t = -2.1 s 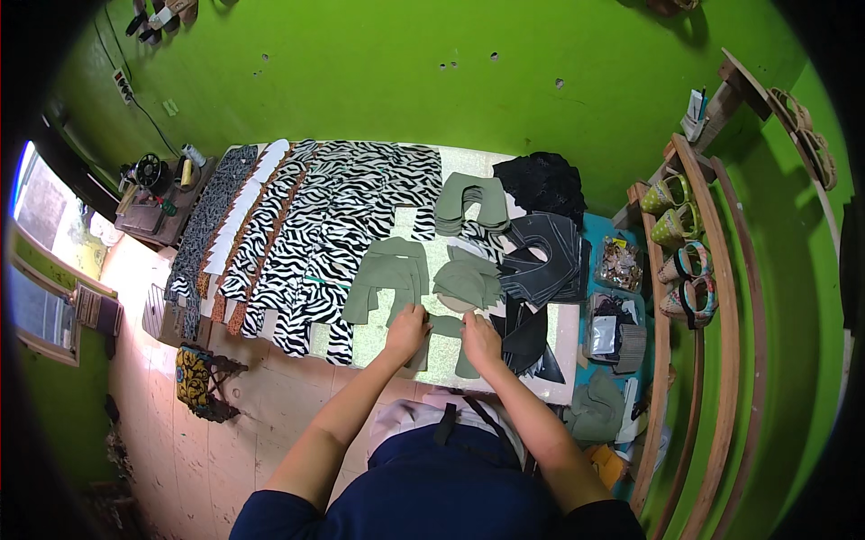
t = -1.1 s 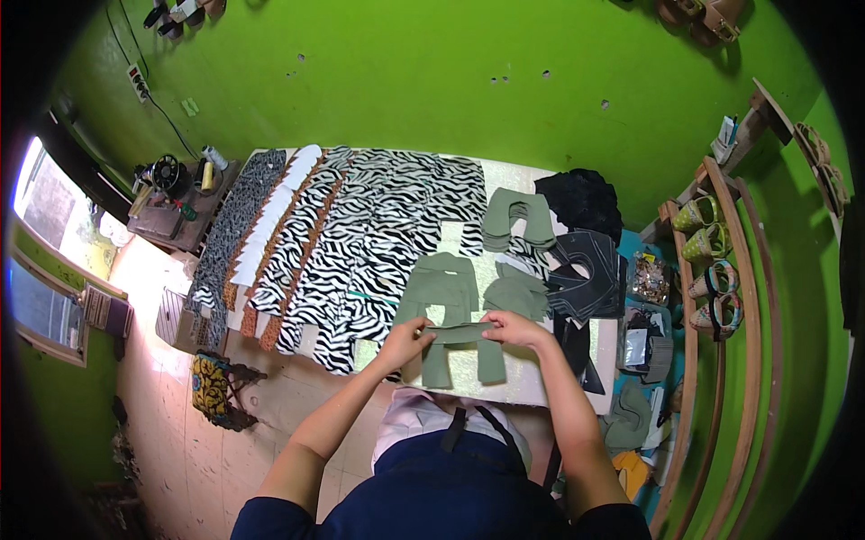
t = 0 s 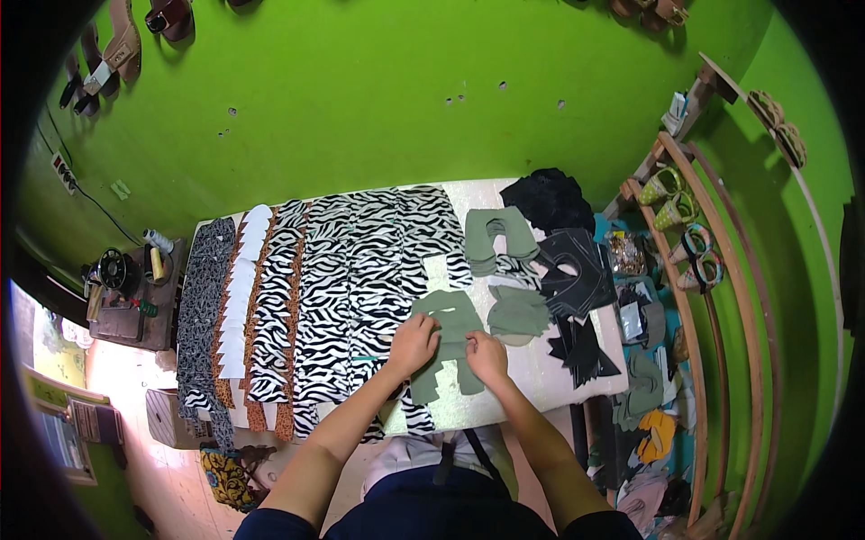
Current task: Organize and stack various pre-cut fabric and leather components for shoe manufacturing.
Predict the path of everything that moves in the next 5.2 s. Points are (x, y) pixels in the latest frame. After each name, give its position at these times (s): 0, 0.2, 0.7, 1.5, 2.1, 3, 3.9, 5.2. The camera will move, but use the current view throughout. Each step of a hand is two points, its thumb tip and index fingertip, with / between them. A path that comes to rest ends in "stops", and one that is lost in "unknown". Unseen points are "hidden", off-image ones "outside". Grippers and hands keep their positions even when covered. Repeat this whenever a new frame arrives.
olive green U-shaped fabric piece: (495, 215) (495, 215) (495, 215) (490, 225) (507, 318) (509, 356) (503, 357) (512, 364)
small olive green half-round piece: hidden hidden hidden hidden hidden (511, 320) (511, 325) (514, 361)
left hand: (436, 336)/(434, 326) (462, 295)/(457, 290) (467, 249)/(456, 243) (473, 261)/(448, 250) (491, 354)/(487, 333) (481, 360)/(470, 355) (490, 328)/(488, 316) (486, 361)/(483, 352)
right hand: (471, 343)/(469, 337) (497, 292)/(496, 288) (518, 242)/(524, 234) (525, 243)/(527, 236) (527, 305)/(528, 294) (531, 373)/(542, 365) (516, 324)/(517, 312) (519, 364)/(521, 347)

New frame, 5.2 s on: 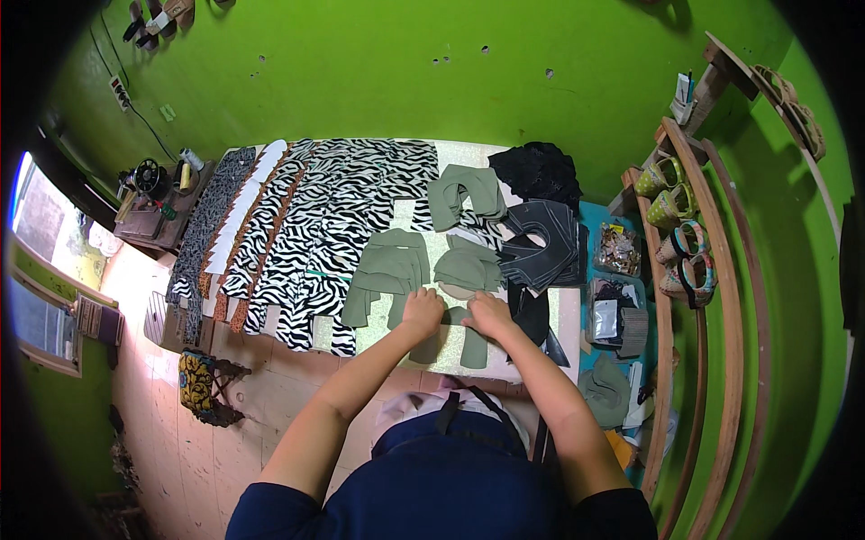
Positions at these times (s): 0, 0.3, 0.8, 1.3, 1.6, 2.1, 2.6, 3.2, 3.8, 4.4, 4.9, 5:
olive green U-shaped fabric piece: (454, 319) (451, 328) (375, 293) stops
olive green U-shaped fabric piece: (466, 175) (466, 175) (466, 175) (466, 175) (466, 175) (461, 172) (449, 184) (435, 239) (445, 313) stops
small olive green half-round piece: (454, 315) (450, 325) (373, 289) stops
left hand: (434, 312)/(434, 303) (430, 327)/(428, 317) (362, 296)/(359, 287) (373, 284)/(372, 272) (418, 247)/(416, 240) (435, 199)/(433, 187) (429, 195)/(427, 194) (414, 247)/(410, 243) (430, 297)/(427, 291) (458, 279)/(453, 280) (468, 282)/(449, 283) (468, 286)/(449, 267)
right hand: (467, 326)/(475, 310) (468, 338)/(469, 323) (400, 299)/(404, 287) (418, 286)/(424, 281) (457, 241)/(464, 248) (472, 192)/(465, 178) (472, 191)/(469, 188) (461, 254)/(464, 246) (482, 308)/(481, 304) (472, 287)/(483, 275) stops

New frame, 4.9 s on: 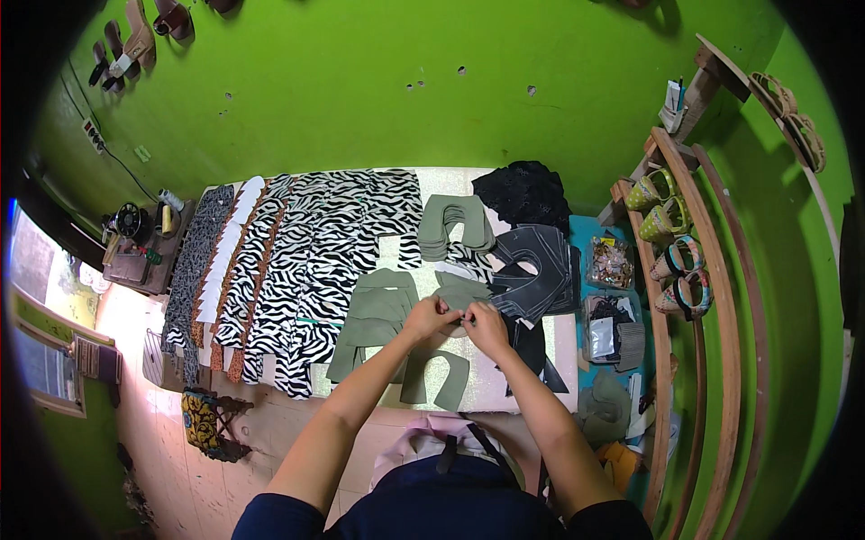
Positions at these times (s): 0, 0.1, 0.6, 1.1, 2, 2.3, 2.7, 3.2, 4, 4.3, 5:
olive green U-shaped fabric piece: (441, 354) (441, 354) (441, 354) (441, 360) (443, 357) (443, 358) (428, 366) (371, 345) (376, 350) (372, 343) (376, 341)
small olive green half-round piece: (457, 315) (457, 320) (444, 335) (443, 352) (443, 352) (443, 354) (429, 361) (373, 339) (376, 345) (372, 340) (375, 338)
left hand: (462, 316)/(442, 317) (461, 321)/(440, 302) (430, 333)/(425, 329) (429, 353)/(421, 346) (426, 354)/(422, 341) (425, 352)/(420, 341) (413, 364)/(404, 355) (358, 343)/(352, 336) (363, 346)/(358, 340) (357, 345)/(349, 338) (363, 347)/(350, 339)
right hand: (465, 321)/(471, 316) (466, 320)/(473, 314) (457, 343)/(461, 337) (459, 359)/(467, 359) (459, 358)/(467, 357) (459, 359)/(466, 352) (447, 360)/(453, 355) (393, 341)/(402, 330) (400, 342)/(408, 336) (397, 341)/(405, 335) (402, 334)/(407, 327)

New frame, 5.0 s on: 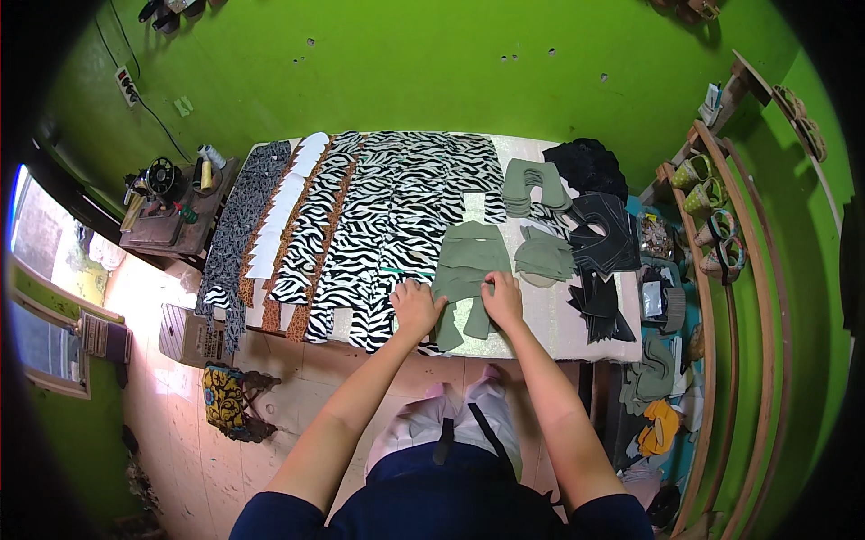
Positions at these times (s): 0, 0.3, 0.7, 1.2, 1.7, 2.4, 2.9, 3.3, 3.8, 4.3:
olive green U-shaped fabric piece: (532, 165) (532, 165) (532, 165) (532, 165) (528, 166) (541, 167) (534, 276) (529, 300) stops
left hand: (443, 301)/(428, 294) (459, 319)/(454, 290) (456, 325)/(449, 293) (515, 223)/(506, 216) (503, 194)/(490, 188) (502, 193)/(496, 187) (503, 304)/(494, 294) (496, 324)/(485, 316) (511, 281)/(507, 275) (519, 269)/(516, 256)
right hand: (484, 287)/(488, 281) (466, 309)/(469, 284) (468, 312)/(466, 284) (551, 220)/(554, 208) (542, 202)/(554, 197) (565, 187)/(570, 171) (562, 290)/(563, 279) (559, 321)/(561, 313) (543, 275)/(545, 269) (542, 267)/(546, 264)

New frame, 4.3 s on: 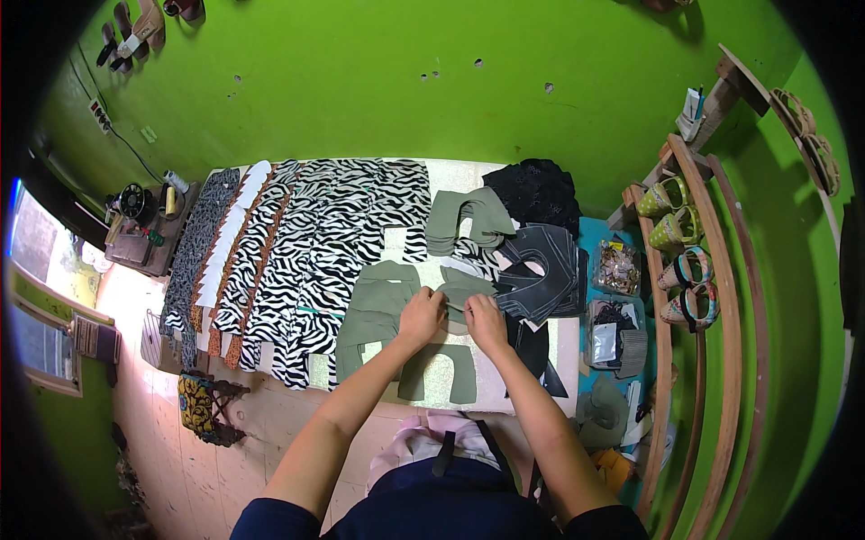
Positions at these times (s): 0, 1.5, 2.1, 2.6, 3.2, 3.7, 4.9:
olive green U-shaped fabric piece: (442, 350) (441, 353) (445, 360) (375, 347) (373, 338) (364, 336) (364, 336)
small olive green half-round piece: (456, 313) (441, 349) (445, 357) (376, 343) (373, 333) (365, 331) (365, 331)
left hand: (441, 310)/(439, 295) (423, 356)/(413, 335) (424, 355)/(423, 350) (361, 353)/(354, 346) (356, 338)/(351, 324) (376, 361)/(371, 332) (443, 232)/(432, 229)
right hand: (468, 309)/(471, 305) (450, 355)/(463, 339) (466, 365)/(469, 352) (398, 350)/(400, 345) (401, 341)/(414, 335) (379, 360)/(383, 334) (485, 215)/(488, 213)

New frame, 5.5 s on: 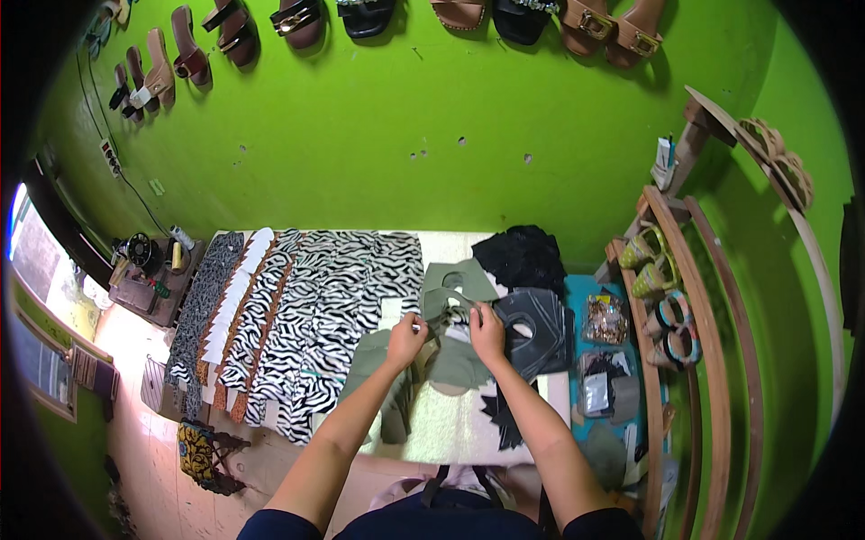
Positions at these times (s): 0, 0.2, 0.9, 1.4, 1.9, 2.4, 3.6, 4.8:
olive green U-shaped fabric piece: (449, 296) (443, 346) (437, 402) (444, 401) (444, 401) (444, 401) (444, 405) (361, 409)
small olive green half-round piece: hidden hidden (450, 367) (450, 367) (449, 372) (443, 394) (444, 398) (369, 400)
left hand: (426, 325)/(419, 325) (417, 366)/(411, 364) (414, 403)/(409, 396) (437, 386)/(435, 377) (439, 375)/(439, 363) (429, 393)/(425, 392) (425, 397)/(424, 386) (355, 401)/(350, 390)
right hand: (475, 311)/(477, 305) (466, 354)/(474, 345) (465, 404)/(464, 395) (465, 374)/(466, 361) (459, 374)/(462, 365) (451, 401)/(456, 390) (455, 403)/(465, 390) (392, 403)/(399, 392)

